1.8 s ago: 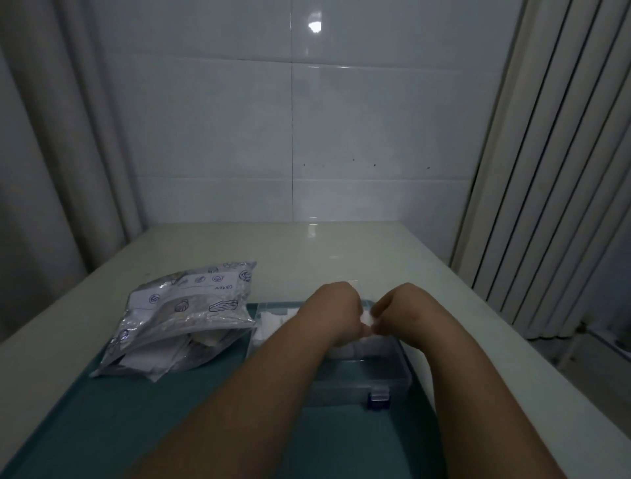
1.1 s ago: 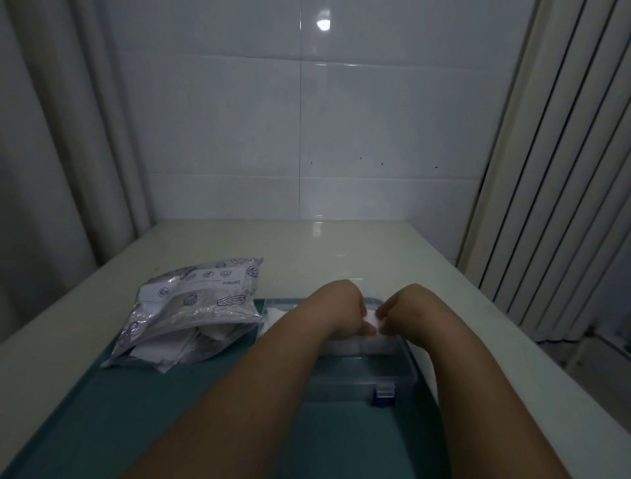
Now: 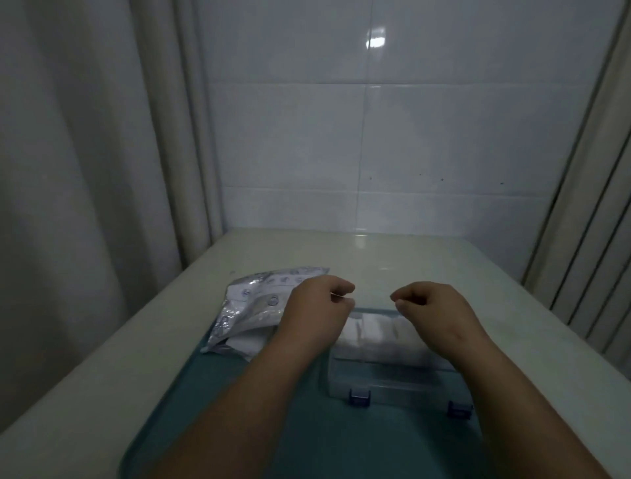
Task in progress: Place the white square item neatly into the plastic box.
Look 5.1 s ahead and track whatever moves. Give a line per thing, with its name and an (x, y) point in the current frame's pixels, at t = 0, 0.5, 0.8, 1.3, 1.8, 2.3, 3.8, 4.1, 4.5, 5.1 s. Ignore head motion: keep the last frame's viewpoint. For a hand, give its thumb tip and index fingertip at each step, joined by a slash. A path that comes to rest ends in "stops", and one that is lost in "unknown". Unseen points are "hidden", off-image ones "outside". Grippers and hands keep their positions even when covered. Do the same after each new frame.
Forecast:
printed silver plastic bag: (258, 306) (285, 307) (282, 309) (277, 305) (283, 283) (272, 293) (267, 281) (264, 291) (256, 293) (241, 288)
left hand: (348, 294)/(353, 279) (249, 300)/(252, 290) (235, 310)/(225, 298) (234, 325)/(236, 315) (231, 307)/(230, 299) (238, 294)/(238, 291) (226, 287)/(215, 289) (224, 295)/(222, 319) (215, 311)/(236, 296) (235, 338)/(255, 318)
right hand: (398, 295)/(389, 291) (311, 301)/(329, 322) (321, 309)/(326, 316) (314, 310)/(319, 309) (315, 307)/(315, 303) (314, 280)/(313, 287) (325, 302)/(316, 296) (318, 314)/(307, 304) (325, 303)/(314, 296) (256, 339)/(272, 319)

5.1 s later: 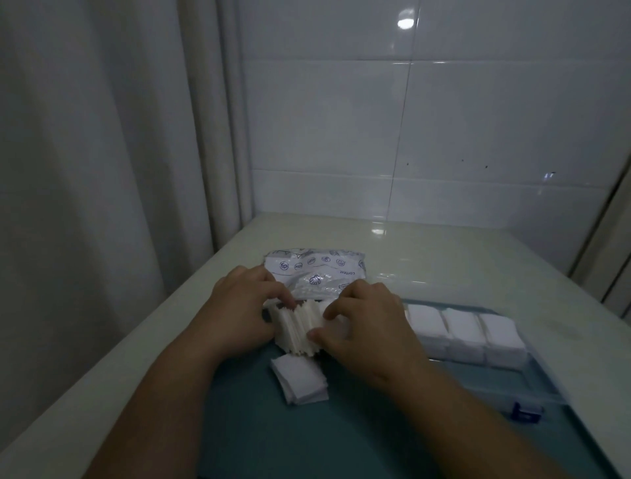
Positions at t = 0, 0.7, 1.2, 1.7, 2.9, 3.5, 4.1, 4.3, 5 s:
thick stack of white square pads: (302, 327) (302, 325) (304, 316) (312, 299) (330, 288) (389, 297) (392, 327) stops
left hand: (278, 323)/(299, 303) (288, 338)/(290, 315) (289, 321)/(295, 302) (293, 301)/(289, 284) (318, 291)/(310, 282) (372, 243)/(378, 258) (371, 287)/(373, 307) (377, 277)/(377, 302) (371, 280)/(382, 289)
right hand: (305, 325)/(317, 305) (317, 325)/(321, 326) (319, 316)/(316, 306) (343, 292)/(341, 294) (323, 297)/(341, 257) (392, 315)/(390, 274) (386, 361)/(387, 284) (388, 342)/(392, 285) (391, 357)/(389, 296)

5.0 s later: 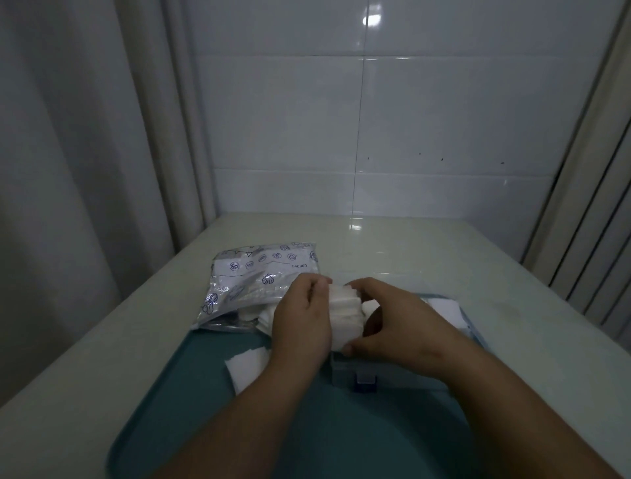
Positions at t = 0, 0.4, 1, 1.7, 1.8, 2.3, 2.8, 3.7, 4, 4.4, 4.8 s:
thick stack of white square pads: (344, 316) (346, 319) (345, 323) (343, 317) (343, 314) (361, 297) (356, 321) (356, 345) stops
left hand: (319, 274)/(331, 282) (328, 279)/(334, 293) (325, 283)/(334, 298) (319, 282)/(324, 301) (317, 280)/(328, 295) (354, 284)/(344, 283) (348, 308)/(338, 312) (349, 335)/(341, 318) (353, 335)/(351, 328) (355, 348)/(354, 315) (357, 352)/(350, 323)
right hand: (337, 349)/(336, 289) (342, 344)/(340, 305) (339, 348)/(336, 289) (334, 334)/(342, 294) (338, 321)/(342, 289) (365, 281)/(375, 268) (363, 307)/(374, 306) (356, 337)/(370, 334) (362, 346)/(364, 335) (367, 361)/(361, 336) (361, 359)/(353, 333)

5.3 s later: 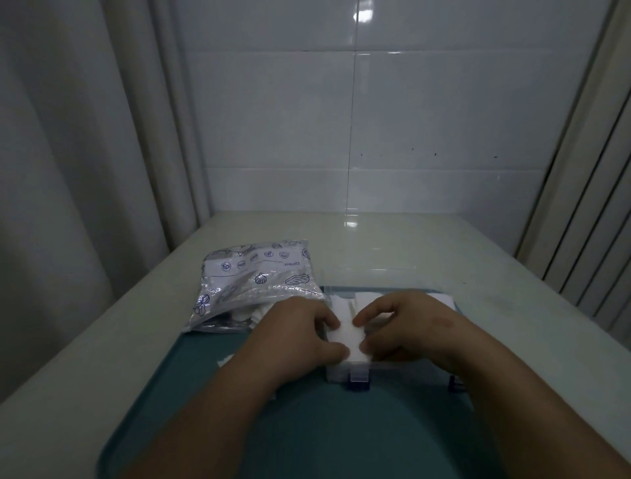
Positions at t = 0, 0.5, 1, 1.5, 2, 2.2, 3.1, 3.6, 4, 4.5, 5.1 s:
loose stack of white square pads: (226, 362) (226, 362) (226, 362) (226, 362) (226, 362) (226, 362) (226, 362) (250, 388) (249, 362) (291, 292) (331, 294)
left hand: (352, 347)/(345, 316) (346, 342)/(346, 322) (353, 349)/(346, 320) (351, 344)/(346, 320) (345, 335)/(343, 314) (330, 318)/(333, 305) (272, 354)/(253, 352) (268, 389)/(248, 358) (259, 356)/(271, 327) (286, 285)/(281, 276) (313, 296)/(321, 278)
right hand: (360, 351)/(352, 326) (353, 354)/(350, 329) (354, 351)/(351, 329) (350, 350)/(349, 331) (358, 328)/(351, 320) (360, 313)/(351, 312) (290, 328)/(286, 296) (290, 309)/(289, 307) (294, 304)/(305, 306) (352, 269)/(346, 259) (343, 301)/(347, 275)

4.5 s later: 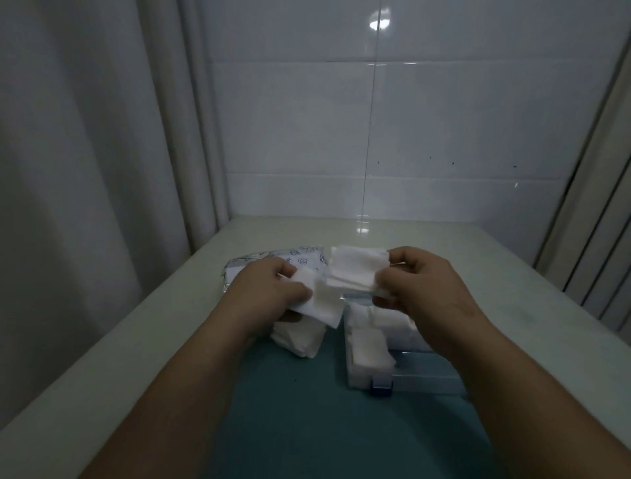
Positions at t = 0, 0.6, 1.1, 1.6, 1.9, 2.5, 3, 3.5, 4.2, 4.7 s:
loose stack of white square pads: (315, 298) (355, 301) (364, 305) (370, 310) (372, 317) (368, 319) (365, 315) (391, 303) (417, 327) (414, 360)
left hand: (309, 291)/(304, 282) (335, 303)/(343, 285) (352, 263)/(356, 280) (348, 269)/(353, 292) (353, 285)/(359, 289) (339, 288)/(352, 279) (333, 286)/(340, 274) (388, 302)/(381, 274) (402, 307)/(397, 305) (400, 348)/(401, 336)
right hand: (375, 278)/(369, 268) (364, 309)/(369, 283) (360, 324)/(361, 305) (358, 315)/(367, 299) (356, 333)/(364, 294) (358, 333)/(365, 306) (355, 325)/(363, 301) (399, 287)/(404, 266) (415, 320)/(422, 314) (408, 353)/(411, 347)

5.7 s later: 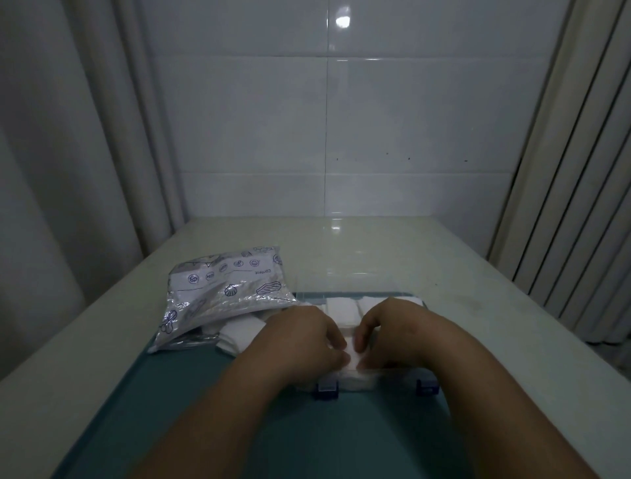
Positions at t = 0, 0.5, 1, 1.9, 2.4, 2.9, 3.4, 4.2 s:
small stack of white square pads: (239, 335) (239, 335) (239, 335) (253, 339) (254, 314) (297, 308) (332, 297) (393, 341)
left hand: (350, 351)/(348, 339) (334, 341)/(349, 337) (263, 309)/(286, 306) (255, 338)/(275, 310) (256, 306)/(248, 272) (288, 290)/(286, 282) (324, 291)/(304, 288) (378, 320)/(370, 314)
right hand: (355, 363)/(353, 351) (360, 356)/(354, 348) (335, 311)/(330, 302) (316, 305)/(313, 291) (318, 302)/(315, 293) (310, 303)/(318, 283) (339, 293)/(356, 290) (399, 338)/(395, 333)

